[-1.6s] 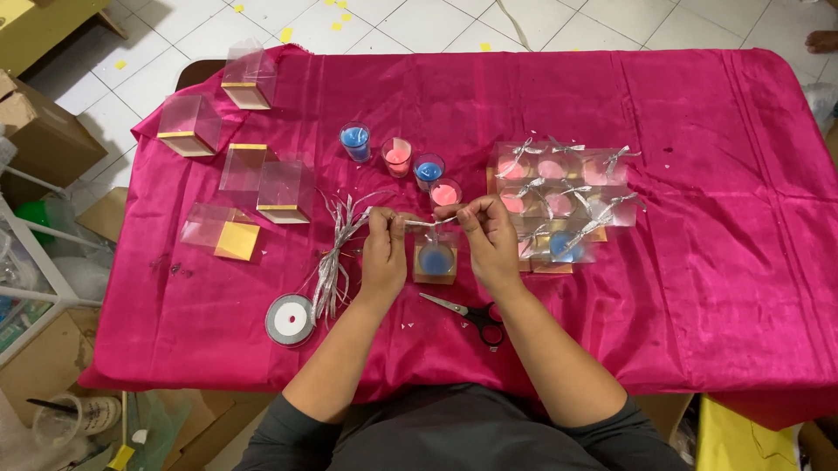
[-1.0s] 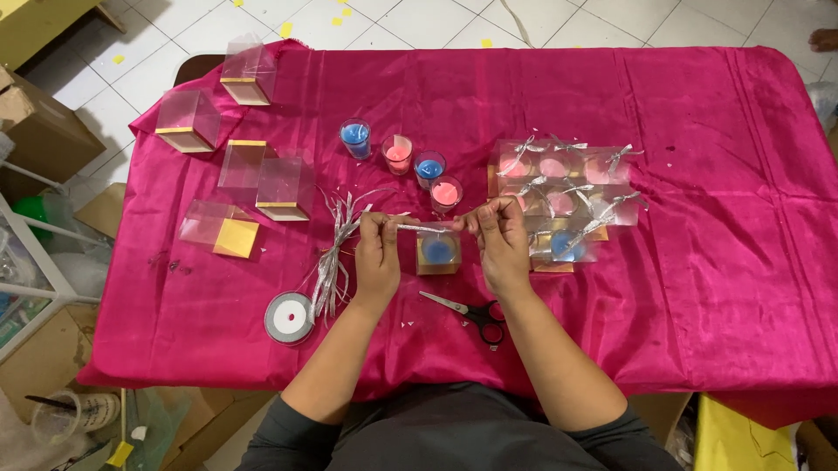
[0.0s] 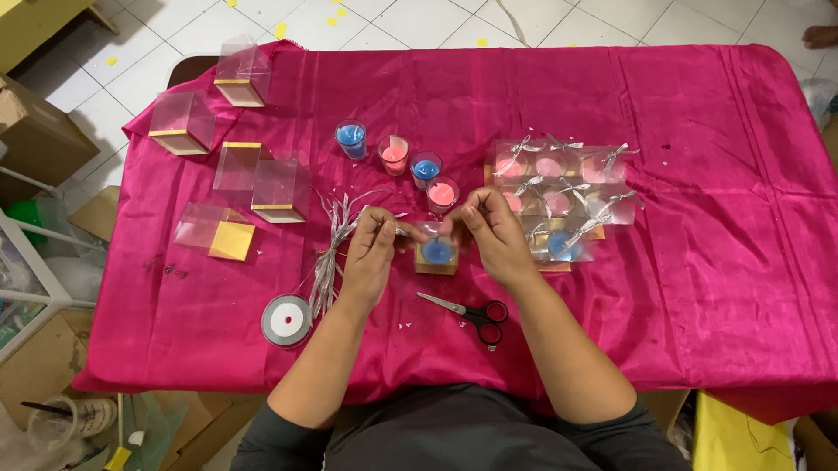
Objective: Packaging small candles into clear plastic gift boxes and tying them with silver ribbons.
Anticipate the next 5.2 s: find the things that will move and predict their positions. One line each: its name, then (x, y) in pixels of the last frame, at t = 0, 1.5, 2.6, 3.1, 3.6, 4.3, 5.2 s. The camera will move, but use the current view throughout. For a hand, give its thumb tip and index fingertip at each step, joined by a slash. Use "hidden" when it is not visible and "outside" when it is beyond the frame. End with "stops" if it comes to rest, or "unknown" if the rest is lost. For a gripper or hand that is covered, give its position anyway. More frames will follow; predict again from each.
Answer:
short silver ribbon piece: (436, 235) (433, 232) (441, 247) stops
left hand: (389, 223)/(395, 228) (418, 243)/(422, 235) (433, 251)/(431, 243) (431, 257)/(426, 249) (426, 249)/(422, 249) (427, 268)/(423, 263) (437, 244)/(435, 248)
right hand: (463, 205)/(463, 213) (442, 245)/(451, 234) (449, 244)/(460, 248) (450, 246)/(458, 248) (456, 244)/(464, 250) (443, 268)/(448, 261) (438, 246)/(439, 248)

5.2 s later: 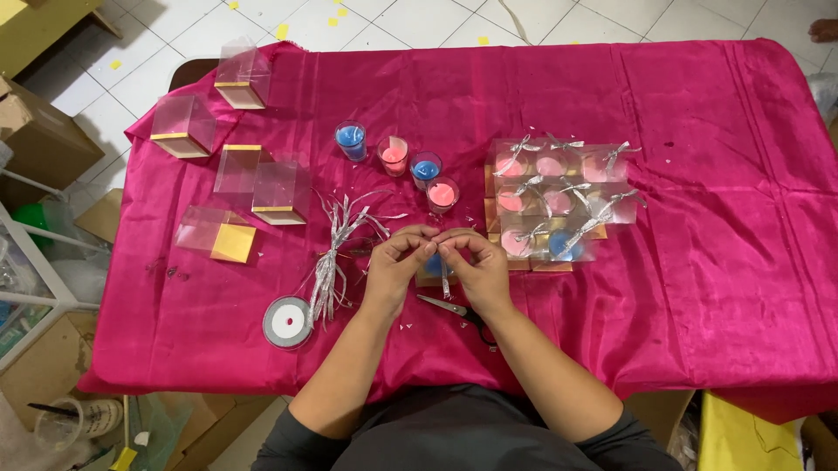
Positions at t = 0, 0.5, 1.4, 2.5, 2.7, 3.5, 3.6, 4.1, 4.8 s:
left hand: (437, 246)/(436, 250) (444, 257)/(442, 250) (451, 257)/(447, 247) (450, 259)/(445, 255) (449, 260)/(446, 255) (438, 254)/(434, 249) (438, 259)/(434, 254) (434, 264)/(430, 262) (438, 258)/(431, 252)
right hand: (438, 248)/(439, 250) (441, 249)/(444, 246) (447, 245)/(448, 243) (441, 251)/(443, 247) (441, 251)/(444, 247) (443, 250)/(445, 249) (443, 252)/(445, 250) (442, 265)/(445, 262) (435, 258)/(439, 253)

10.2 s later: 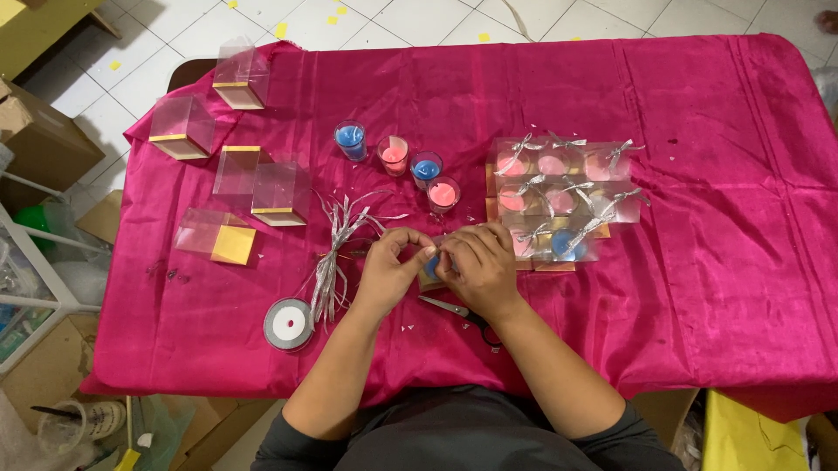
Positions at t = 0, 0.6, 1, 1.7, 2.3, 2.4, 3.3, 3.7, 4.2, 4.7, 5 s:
right hand: (444, 246)/(442, 247) (441, 248)/(438, 246) (437, 248)/(439, 250) (438, 247)/(440, 244) (444, 243)/(450, 245) (443, 243)/(451, 247) (448, 246)/(446, 246) (450, 249)/(451, 250) (460, 249)/(462, 251) (449, 253)/(453, 251) (441, 257)/(449, 253)

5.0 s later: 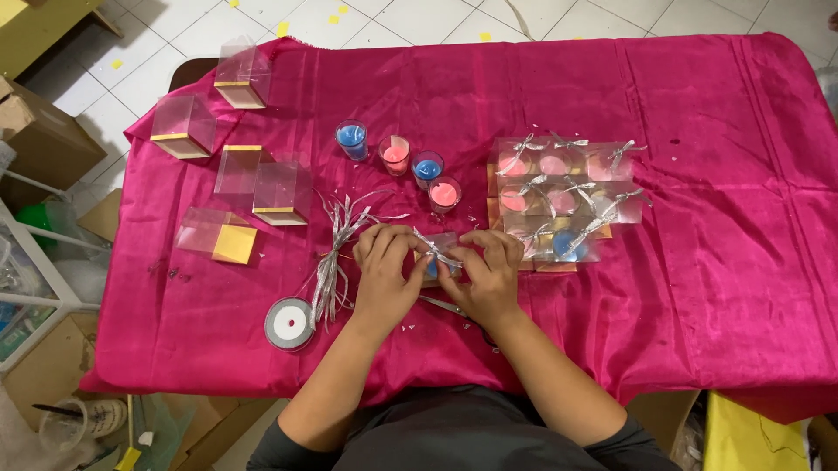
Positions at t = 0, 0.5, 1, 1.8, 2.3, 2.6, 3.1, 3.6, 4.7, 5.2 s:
left hand: (430, 258)/(423, 253) (431, 258)/(425, 250) (423, 256)/(415, 249) (428, 264)/(423, 261) (420, 267)/(425, 262) (413, 256)/(419, 254) (410, 252)/(413, 253) (411, 252)/(414, 246) (428, 249)/(414, 252) (431, 254)/(421, 267)
right hand: (441, 259)/(450, 255) (441, 262)/(451, 258) (462, 271)/(460, 255) (432, 248)/(423, 229) (433, 250)/(433, 244) (441, 244)/(442, 243) (445, 243)/(447, 246) (450, 257)/(451, 244) (438, 249)/(434, 239) (443, 236)/(443, 237)

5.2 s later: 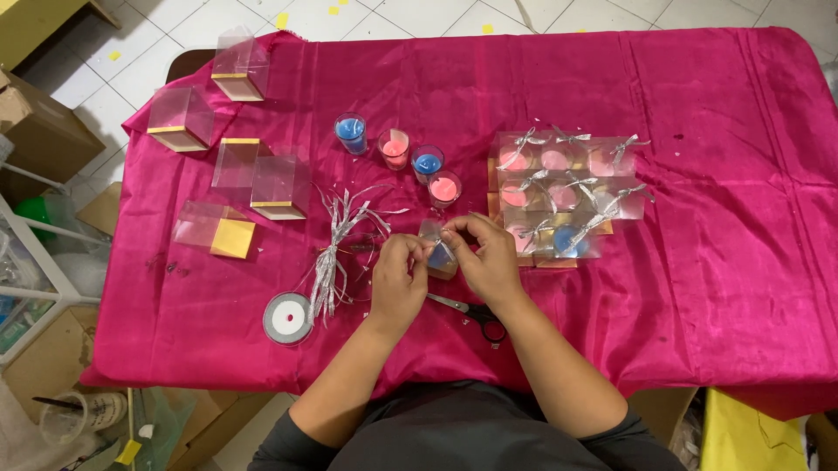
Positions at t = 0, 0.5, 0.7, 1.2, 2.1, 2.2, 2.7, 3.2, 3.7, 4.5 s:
black-handled scissors: (469, 309) (469, 309) (469, 309) (469, 309) (469, 309) (469, 309) (469, 309) (468, 315) (459, 329) (440, 307)
left hand: (431, 249)/(421, 262) (429, 233)/(428, 231) (436, 232)/(427, 231) (431, 235)/(428, 234) (430, 239)/(430, 236) (429, 241)/(431, 236) (417, 252)/(425, 245) (419, 255)/(430, 240) (421, 259)/(427, 242) (415, 253)/(415, 242)
right hand: (443, 231)/(443, 232) (443, 239)/(439, 224) (444, 241)/(444, 222) (445, 236)/(448, 219) (445, 247)/(453, 223) (448, 250)/(460, 218) (491, 328)/(489, 310) (491, 337)/(488, 315) (473, 358)/(459, 331) (441, 342)/(443, 308)

